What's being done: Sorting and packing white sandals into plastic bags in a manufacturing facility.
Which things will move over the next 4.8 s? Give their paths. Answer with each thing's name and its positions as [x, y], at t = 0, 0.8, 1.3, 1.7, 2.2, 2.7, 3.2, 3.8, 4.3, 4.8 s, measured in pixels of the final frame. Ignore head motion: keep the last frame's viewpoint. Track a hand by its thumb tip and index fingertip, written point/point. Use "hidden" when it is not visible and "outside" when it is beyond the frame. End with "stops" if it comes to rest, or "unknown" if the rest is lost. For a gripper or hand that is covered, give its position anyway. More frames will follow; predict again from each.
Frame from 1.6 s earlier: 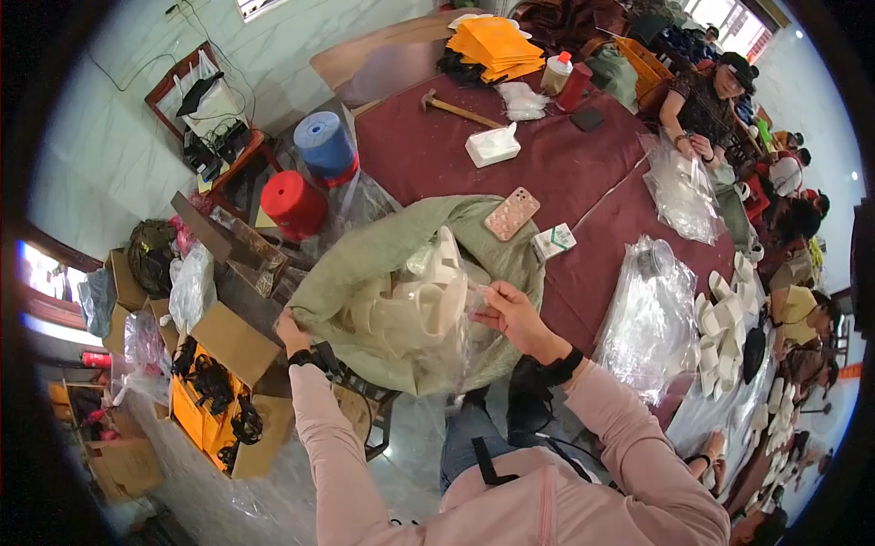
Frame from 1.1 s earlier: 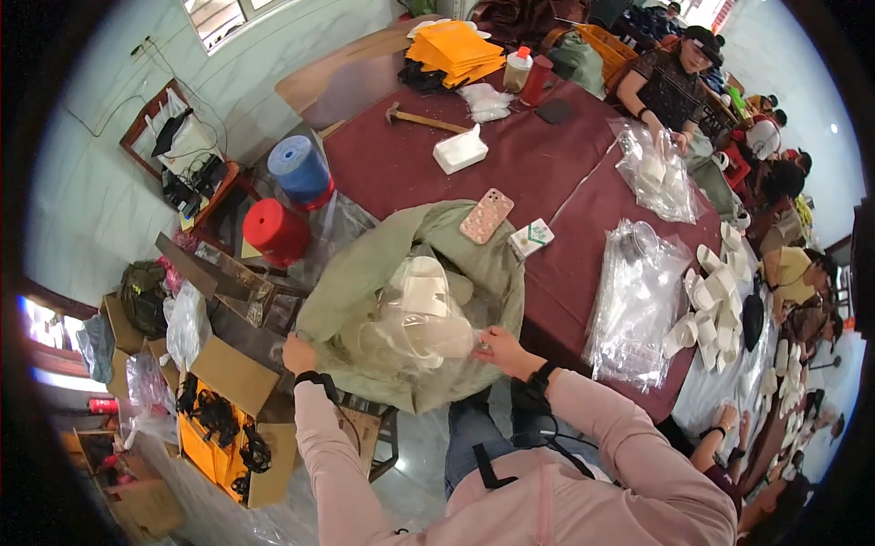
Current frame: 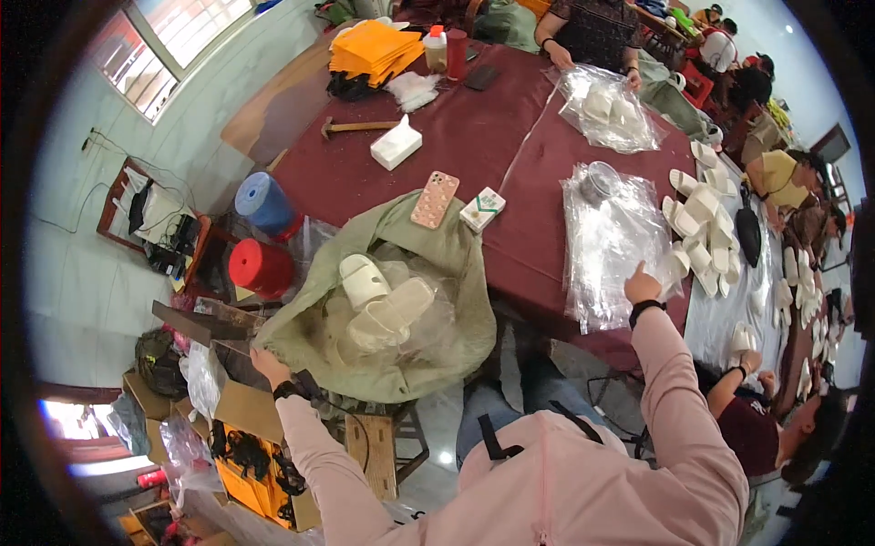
green woven sack: [383, 303] [393, 308] [393, 300] [386, 307] [380, 313] [379, 314] [398, 308] [417, 316] [474, 232] [474, 232]
left hand: [260, 348]/[262, 343] [321, 362]/[314, 365] [281, 325]/[285, 331] [273, 337]/[278, 343] [268, 362]/[266, 364] [442, 374]/[434, 357] [449, 369]/[444, 359] [479, 399]/[464, 387] [501, 368]/[492, 353] [585, 303]/[598, 285]
right hand: [630, 281]/[645, 258] [617, 293]/[628, 279] [625, 293]/[637, 281] [621, 293]/[630, 271] [620, 294]/[634, 264] [627, 288]/[651, 259] [634, 299]/[661, 277] [627, 287]/[632, 258] [613, 299]/[610, 277] [617, 322]/[622, 302]

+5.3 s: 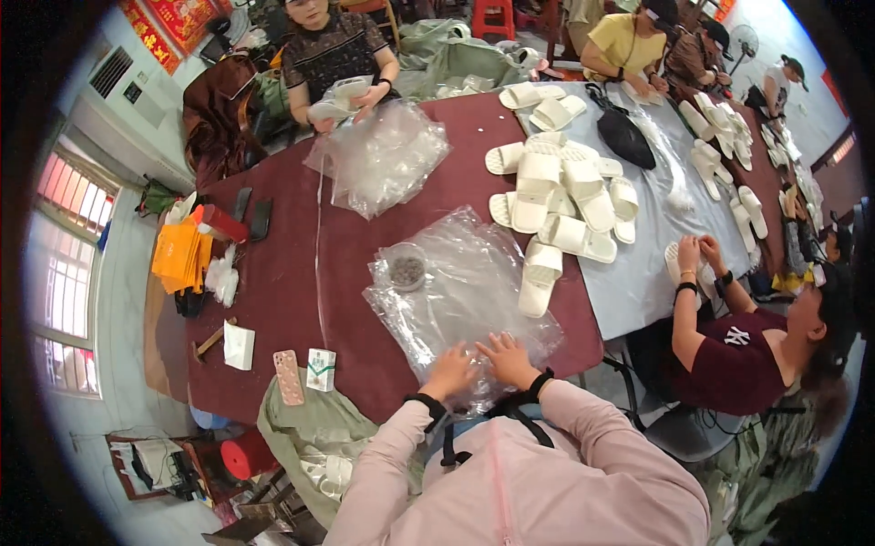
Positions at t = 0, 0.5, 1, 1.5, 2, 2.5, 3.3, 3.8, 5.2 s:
round clear plastic container: [405, 268] [394, 250] stops
pair of white sandals: [540, 276] [540, 276] [540, 276] [540, 276] [545, 276] [557, 280] [553, 358] [501, 413] [527, 350]
left hand: [477, 371]/[479, 353] [404, 277]/[403, 251] [403, 280]/[407, 254] [465, 379]/[477, 368] [476, 380]/[480, 357] [474, 382]/[484, 359] [471, 373]/[483, 352] [474, 359]/[481, 348] [486, 359]/[487, 336]
right hand: [491, 367]/[478, 343] [491, 374]/[481, 354] [499, 374]/[485, 356] [498, 350]/[495, 325] [558, 274]/[559, 265] [559, 270]/[566, 264] [572, 349]/[570, 344] [509, 408]/[506, 401] [537, 352]/[539, 349]

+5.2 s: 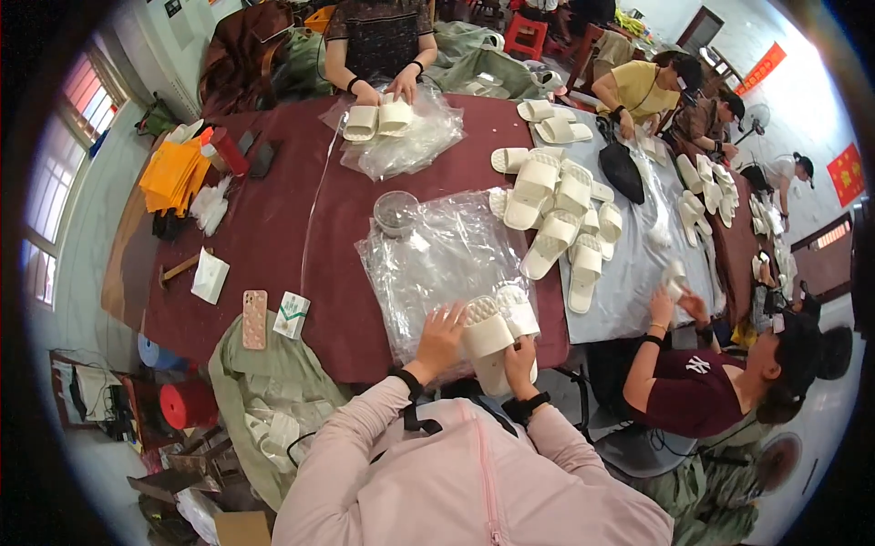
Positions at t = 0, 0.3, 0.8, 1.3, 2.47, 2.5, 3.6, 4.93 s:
pair of white sandals: [500, 334] [495, 335] [488, 315] [405, 416] [282, 415] stops
clear plastic bag: [451, 280] [451, 287] [467, 303] [388, 430] [278, 452] [274, 450] [290, 424] [290, 424]
left hand: [460, 335]/[466, 312] [464, 341]/[473, 319] [503, 379]/[519, 359] [499, 415]/[501, 395] [224, 442]/[230, 440] [216, 446]/[224, 443] [298, 407]/[292, 396] [434, 343]/[436, 321]
right hand: [508, 340]/[511, 338] [503, 348]/[504, 347] [498, 326]/[501, 321] [449, 422]/[434, 406] [449, 335]/[454, 310] [448, 335]/[453, 310] [458, 345]/[468, 321] [486, 276]/[489, 256]

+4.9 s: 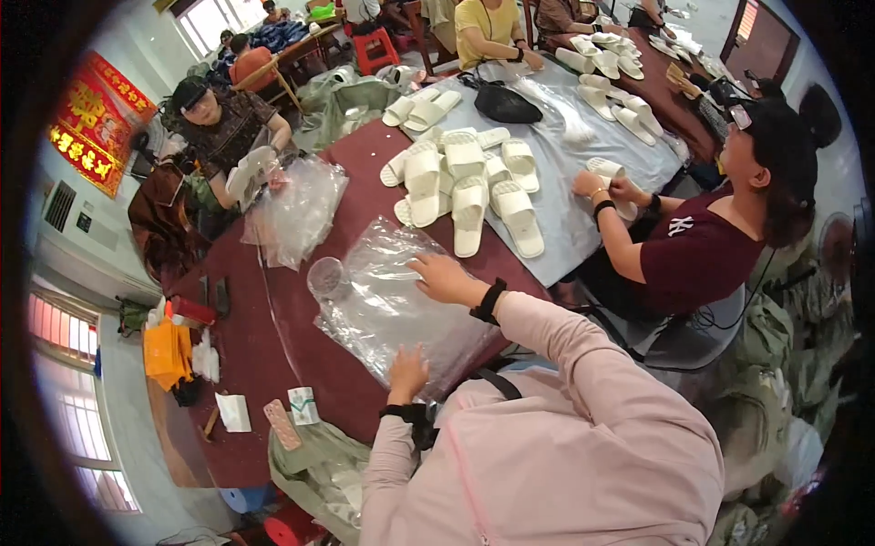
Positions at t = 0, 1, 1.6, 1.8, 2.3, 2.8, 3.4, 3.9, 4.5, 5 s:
pair of white sandals: [494, 218] [494, 218] [494, 226] [488, 226] [500, 231] [523, 196] [451, 243] [419, 317] [430, 314] [422, 309]
left hand: [428, 364]/[419, 344] [431, 380]/[427, 358] [434, 383]/[429, 361] [433, 382]/[423, 367] [437, 380]/[430, 360] [440, 372]/[433, 351] [430, 372]/[432, 355] [428, 379]/[430, 360] [424, 366]/[425, 358] [424, 367]/[425, 353]
right hand: [421, 286]/[412, 267] [469, 311]/[464, 300] [469, 259]/[469, 252] [456, 255]/[455, 247] [504, 251]/[507, 243] [527, 236]/[520, 220] [479, 271]/[468, 247] [444, 345]/[439, 324] [456, 325]/[459, 306] [438, 320]/[431, 308]

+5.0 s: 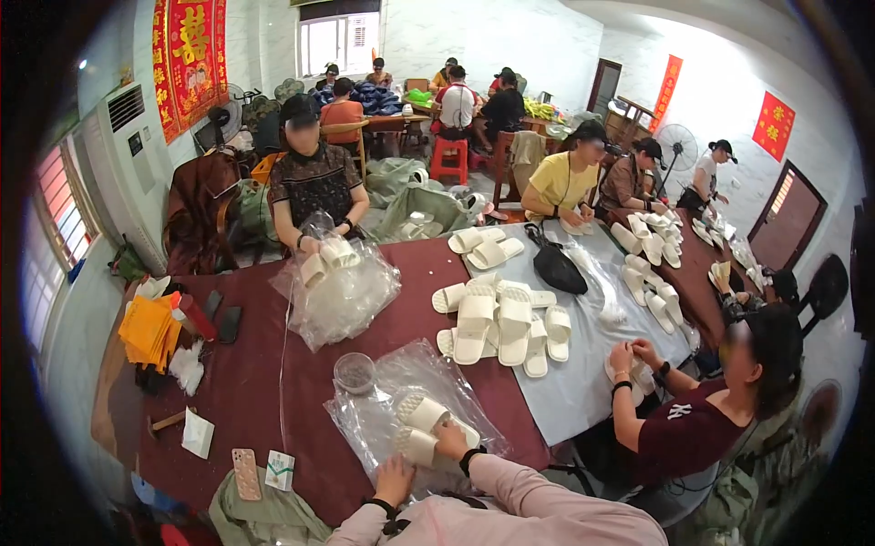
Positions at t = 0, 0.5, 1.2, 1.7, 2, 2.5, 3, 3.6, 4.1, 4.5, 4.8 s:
pair of white sandals: [431, 429] [442, 416] [442, 431] [437, 428] [445, 417] [453, 462] [438, 474] [463, 468] [526, 466] [519, 447] [514, 444]
left hand: [409, 477]/[414, 466] [413, 485]/[422, 466] [411, 484]/[420, 469] [409, 488]/[419, 469] [410, 484]/[417, 467] [414, 482]/[419, 466] [413, 462]/[418, 453] [415, 445]/[414, 440] [436, 424]/[438, 419] [438, 435]/[442, 429] [437, 437]/[442, 431]
right hand: [439, 442]/[435, 429] [455, 424]/[450, 415] [451, 435]/[456, 424] [434, 431]/[432, 425] [448, 420]/[446, 412] [464, 455]/[455, 449] [447, 464]/[438, 462] [481, 459]/[475, 455] [536, 460]/[531, 453] [526, 442]/[525, 437] [518, 439]/[518, 437]

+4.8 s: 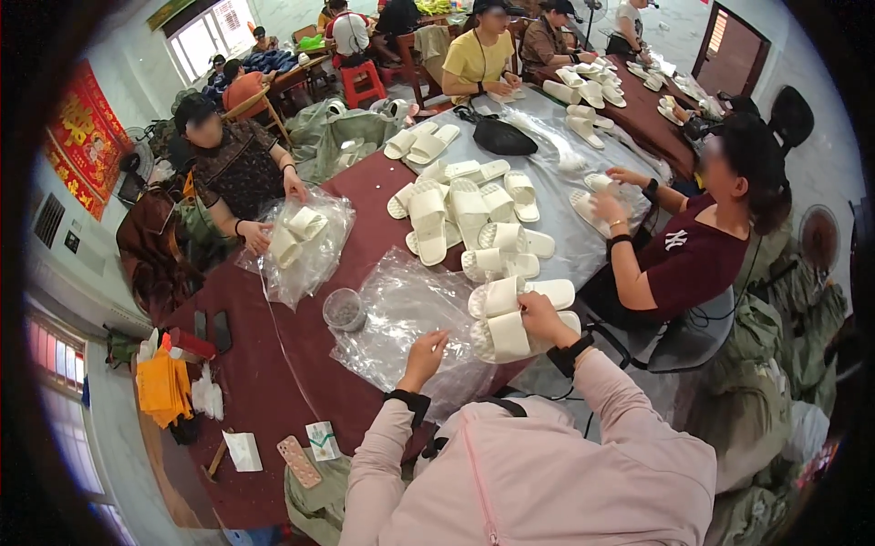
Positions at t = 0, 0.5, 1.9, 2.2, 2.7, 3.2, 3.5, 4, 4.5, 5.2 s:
pair of white sandals: [520, 317] [519, 312] [486, 332] [479, 337] [480, 316] [469, 335] [472, 335] [480, 328] [476, 314] [474, 294]
clear plastic bag: [417, 330] [422, 329] [415, 329] [412, 329] [420, 309] [404, 324] [393, 318] [414, 319] [444, 304] [475, 310]
left hand: [445, 339]/[447, 331] [442, 338]/[448, 334] [427, 330]/[425, 328] [424, 326]/[424, 321] [459, 330]/[432, 298] [428, 324]/[411, 305] [411, 324]/[402, 309] [434, 342]/[419, 325] [477, 345]/[484, 318] [492, 374]/[509, 354]
right hand: [522, 311]/[521, 309] [526, 312]/[523, 310] [486, 335]/[487, 327] [480, 350]/[479, 343] [476, 332]/[478, 325] [472, 345]/[470, 338] [474, 342]/[475, 334] [474, 335]/[475, 329] [459, 339]/[460, 321] [463, 312]/[459, 300]

